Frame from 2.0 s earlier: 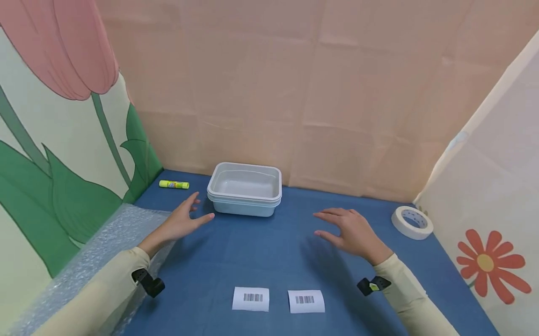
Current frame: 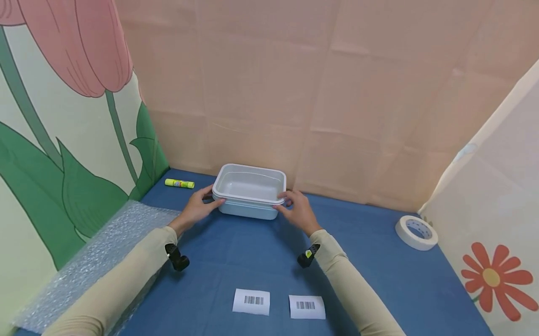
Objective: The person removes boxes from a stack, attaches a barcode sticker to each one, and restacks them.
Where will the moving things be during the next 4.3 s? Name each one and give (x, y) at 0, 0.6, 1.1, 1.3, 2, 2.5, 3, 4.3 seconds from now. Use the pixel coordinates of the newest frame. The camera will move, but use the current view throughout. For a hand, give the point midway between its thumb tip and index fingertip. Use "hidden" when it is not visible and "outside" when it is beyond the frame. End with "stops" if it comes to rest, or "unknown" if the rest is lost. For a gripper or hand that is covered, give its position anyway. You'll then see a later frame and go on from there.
white plastic box: (250, 185) (250, 185) (250, 183) (250, 178) (290, 169) (327, 191) (329, 205) (331, 202)
light blue plastic box: (248, 209) (249, 209) (249, 210) (248, 210) (248, 195) (250, 192) stops
left hand: (218, 191) (218, 192) (219, 195) (218, 194) (214, 192) (216, 191) (216, 191) (245, 292)
right hand: (272, 203) (273, 203) (273, 200) (275, 196) (315, 189) (352, 209) (357, 222) (260, 292)

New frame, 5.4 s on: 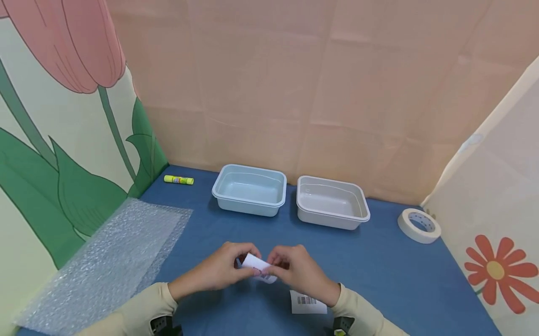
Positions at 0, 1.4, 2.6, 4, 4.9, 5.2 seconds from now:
barcode sticker: (259, 269) (265, 261) (270, 269) (274, 258) (283, 236) (281, 238)
white sticker backing paper: hidden hidden hidden (251, 271) (250, 280) (253, 287)
left hand: (257, 269) (260, 260) (264, 260) (248, 272) (232, 272) (231, 272)
right hand: (260, 272) (259, 249) (264, 253) (286, 253) (283, 233) (280, 235)

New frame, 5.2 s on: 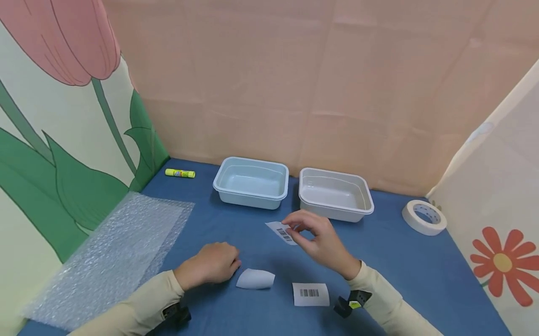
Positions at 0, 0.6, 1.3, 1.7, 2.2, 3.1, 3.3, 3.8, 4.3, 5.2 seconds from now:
barcode sticker: (283, 232) (267, 236) (255, 216) (248, 209) (247, 205) stops
left hand: (233, 265) (258, 233) (241, 212) (235, 206) (233, 201) stops
right hand: (281, 229) (264, 229) (264, 219) (256, 216) (253, 213) (253, 211) stops

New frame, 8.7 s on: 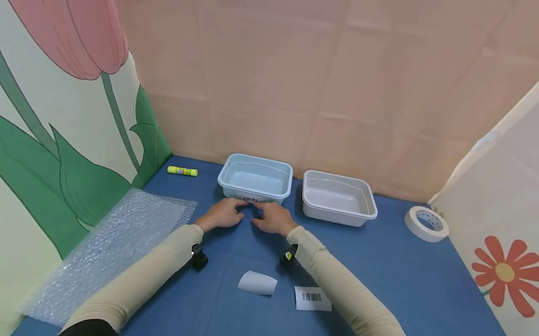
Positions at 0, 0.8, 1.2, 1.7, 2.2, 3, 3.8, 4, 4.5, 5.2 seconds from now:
barcode sticker: (313, 299) (313, 299) (313, 299) (313, 299) (313, 299) (313, 299) (313, 299) (311, 298) (311, 305) (317, 274)
left hand: (243, 209) (237, 204) (236, 202) (234, 199) (228, 198) (223, 184) (228, 193) (240, 206) (291, 283) (305, 268)
right hand: (248, 212) (250, 211) (251, 213) (251, 210) (258, 210) (278, 194) (287, 241) (307, 295) (312, 305) (310, 266)

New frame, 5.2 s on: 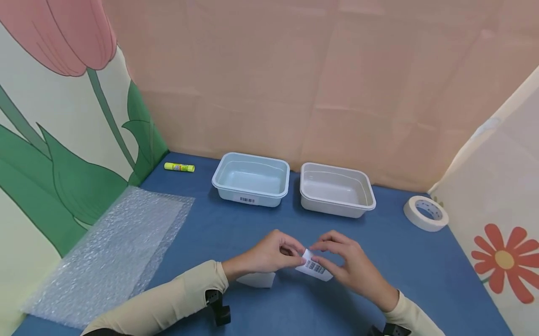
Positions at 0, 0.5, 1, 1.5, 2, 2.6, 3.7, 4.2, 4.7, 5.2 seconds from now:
barcode sticker: (315, 267) (311, 268) (318, 273) (314, 262) (346, 243) (341, 235) (334, 223) (336, 217) stops
white sticker backing paper: hidden hidden hidden (304, 261) (301, 259) (308, 312) stops
left hand: (302, 261) (304, 263) (308, 260) (304, 256) (296, 253) (317, 247) (322, 217) (324, 213) (322, 210) (321, 208)
right hand: (307, 258) (306, 258) (309, 261) (314, 269) (357, 249) (343, 232) (344, 221) (346, 216) stops

